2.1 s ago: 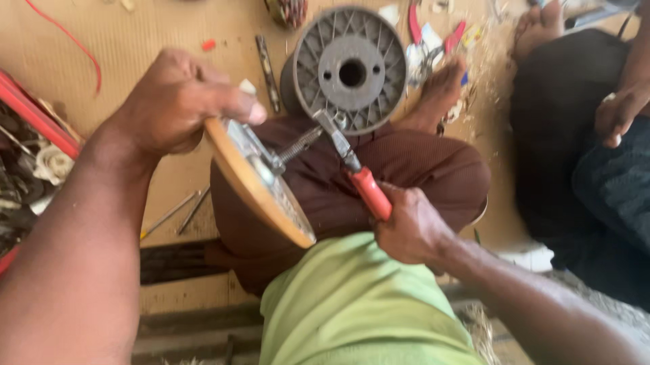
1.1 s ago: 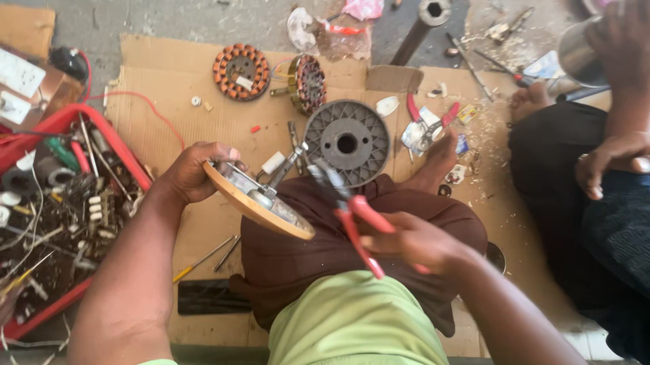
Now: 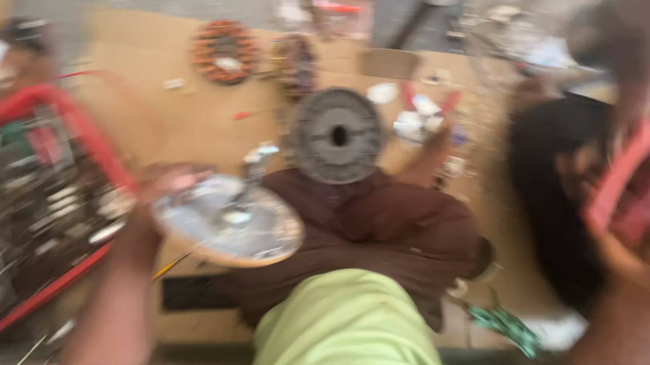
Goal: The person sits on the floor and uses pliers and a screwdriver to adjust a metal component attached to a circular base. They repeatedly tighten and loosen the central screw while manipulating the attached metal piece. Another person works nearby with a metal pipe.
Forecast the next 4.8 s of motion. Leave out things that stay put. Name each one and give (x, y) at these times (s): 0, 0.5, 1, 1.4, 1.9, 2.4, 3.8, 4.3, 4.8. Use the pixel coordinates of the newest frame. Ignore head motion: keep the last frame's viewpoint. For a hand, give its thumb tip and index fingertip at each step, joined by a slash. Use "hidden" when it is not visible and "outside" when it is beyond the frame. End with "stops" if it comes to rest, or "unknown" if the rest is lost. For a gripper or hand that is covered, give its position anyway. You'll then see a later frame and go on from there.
round metal plate with central shaft: (232, 219) (219, 176) (327, 155) (306, 180) (322, 180) (321, 181) (338, 166) stops
short thin metal rod: hidden hidden hidden hidden hidden (411, 122) (373, 113) (376, 116) (375, 118)
left hand: (188, 180)/(180, 199) (187, 145)/(190, 158) (269, 119)/(270, 134) (240, 143)/(250, 167) (257, 156)/(255, 181) (260, 159)/(257, 179) (284, 136)/(281, 165) (296, 149)/(285, 170) (296, 158)/(285, 180)
right hand: (644, 182)/(604, 176) (541, 208)/(527, 191) (571, 212)/(560, 173) (427, 140)/(430, 136) (394, 145)/(412, 143) (448, 122)/(442, 108) (389, 136)/(390, 118) (392, 139)/(381, 118) (393, 124)/(380, 116)

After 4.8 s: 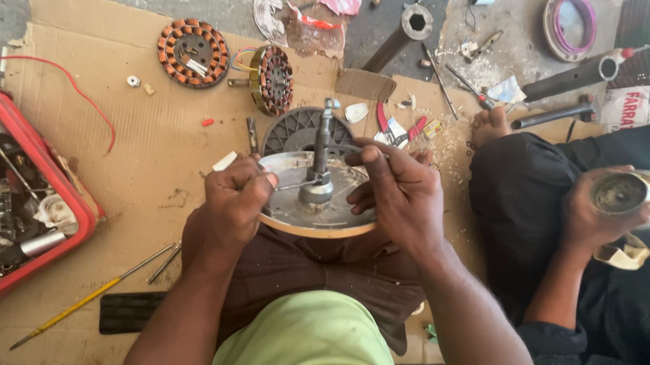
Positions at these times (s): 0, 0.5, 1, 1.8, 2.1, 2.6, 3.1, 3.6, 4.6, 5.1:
round metal plate with central shaft: (316, 193) (292, 188) (290, 191) (295, 195) (305, 200) (318, 205) (320, 200) (321, 194) stops
short thin metal rod: (350, 149) (396, 152) (331, 157) (317, 152) (341, 167) (347, 176) (354, 194) (342, 186) (340, 178) (340, 180)
left hand: (268, 182)/(255, 203) (224, 165)/(230, 187) (225, 167)/(230, 190) (237, 172)/(236, 195) (257, 184)/(247, 203) (291, 215)/(268, 224) (313, 246)/(301, 227) (328, 218)/(282, 137) (326, 215)/(287, 133) (323, 218)/(291, 130)
right hand: (369, 158)/(355, 146) (393, 171)/(393, 147) (350, 174)/(344, 156) (338, 168)/(327, 153) (353, 188)/(343, 172) (359, 183)/(350, 173) (359, 198)/(351, 190) (351, 186)/(351, 191) (350, 180)/(349, 185) (347, 185)/(346, 187)

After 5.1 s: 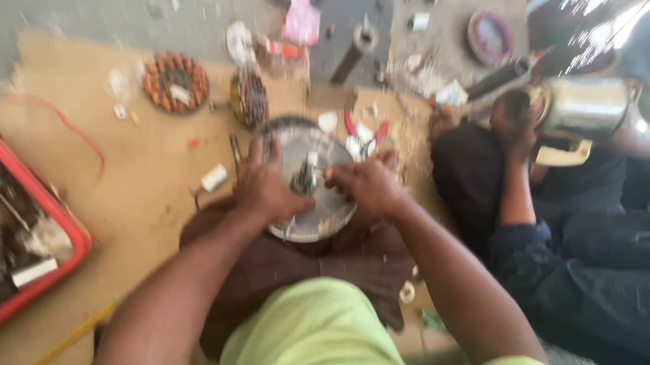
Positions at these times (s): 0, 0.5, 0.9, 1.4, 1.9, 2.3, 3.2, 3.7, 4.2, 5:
round metal plate with central shaft: (307, 185) (305, 184) (308, 184) (309, 179) (306, 179) (305, 179) (303, 172) (306, 173) (305, 171) (303, 162)
short thin metal rod: (323, 174) (323, 178) (325, 175) (327, 173) (322, 171) (316, 159) (329, 165) (336, 168) (326, 164) (333, 150)
left hand: (312, 208)/(273, 134) (309, 205)/(259, 136) (308, 205)/(258, 136) (313, 199)/(256, 131) (313, 199)/(256, 131) (314, 201)/(258, 133) (309, 191)/(253, 127) (311, 197)/(255, 125) (309, 197)/(253, 130) (318, 174)/(236, 147)
right hand: (329, 174)/(329, 178) (326, 189)/(327, 178) (325, 195)/(333, 194) (329, 191)/(333, 176) (326, 179)/(325, 160) (305, 174)/(316, 135) (307, 172)/(320, 137) (337, 172)/(332, 168) (333, 167)/(327, 175) (345, 124)/(338, 119)

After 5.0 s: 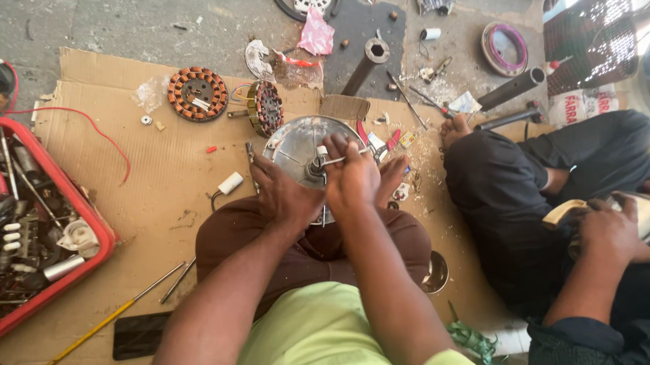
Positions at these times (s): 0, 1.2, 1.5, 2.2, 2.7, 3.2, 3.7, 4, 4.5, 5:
round metal plate with central shaft: (315, 169) (310, 165) (389, 241) (400, 317) (401, 312) (404, 313) (403, 311) (385, 314) (389, 315) (391, 314)
left hand: (329, 182)/(251, 154) (316, 185)/(252, 159) (385, 271)/(329, 206) (416, 355)/(368, 265) (420, 352)/(367, 264) (413, 354)/(365, 268) (416, 345)/(365, 256) (389, 336)/(344, 257) (377, 335)/(357, 252) (372, 334)/(356, 250)
right hand: (356, 134)/(349, 128) (293, 135)/(336, 127) (393, 199)/(413, 210) (439, 278)/(432, 289) (445, 275)/(445, 287) (429, 264)/(432, 274) (428, 256)/(426, 262) (422, 267)/(423, 266) (421, 282)/(429, 281) (442, 288)/(436, 284)

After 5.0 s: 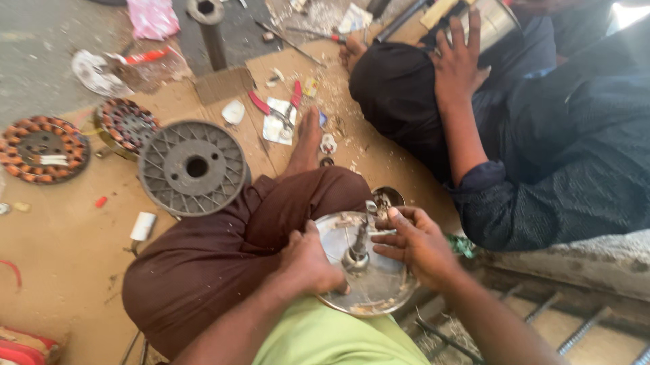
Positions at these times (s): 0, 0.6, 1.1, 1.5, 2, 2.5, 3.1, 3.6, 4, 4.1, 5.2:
round metal plate with central shaft: (359, 263) (358, 265) (392, 270) (398, 254) (378, 257) (354, 258) (357, 261) (356, 258) (356, 257) (357, 256) (338, 255)
left hand: (347, 291)/(303, 219) (347, 293)/(304, 221) (367, 275)/(335, 246) (367, 260)/(345, 235) (355, 246)/(326, 225) (340, 232)/(314, 221) (329, 231)/(314, 228) (325, 232)/(310, 219) (324, 232)/(309, 216) (325, 233)/(312, 217) (347, 221)/(290, 187)
right hand: (395, 214)/(393, 211) (376, 239)/(376, 239) (405, 236)/(406, 231) (408, 228)/(408, 220) (403, 231)/(387, 225) (383, 240)/(376, 234) (374, 235)/(367, 230) (370, 236)/(364, 229) (368, 234)/(365, 228) (366, 233)/(365, 227) (353, 248)/(346, 241)

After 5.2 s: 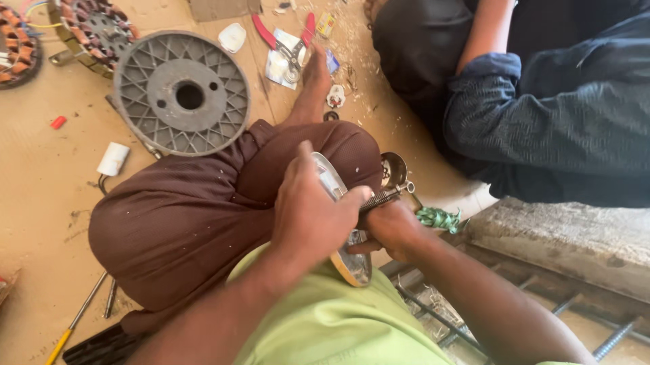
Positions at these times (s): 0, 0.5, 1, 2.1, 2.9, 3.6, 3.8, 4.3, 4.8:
round metal plate with central shaft: (341, 219) (330, 248) (323, 229) (319, 218) (323, 212) (296, 217) (287, 220) (280, 224) (242, 254)
short thin metal rod: hidden hidden hidden hidden hidden (372, 199) (361, 193) (358, 194) (305, 130)
left hand: (363, 185)/(299, 137) (333, 223)/(307, 177) (329, 210)/(283, 168) (282, 197)/(277, 158) (286, 183)/(277, 143) (265, 184)/(262, 163) (253, 193)/(263, 174) (253, 202)/(270, 186) (193, 244)/(199, 217)
right hand: (355, 213)/(347, 205) (354, 226)/(343, 213) (346, 208)/(342, 197) (342, 194)/(338, 188) (343, 190)/(335, 183) (367, 195)/(352, 184) (361, 188)/(347, 169) (360, 189)/(345, 169) (312, 136)/(306, 133)

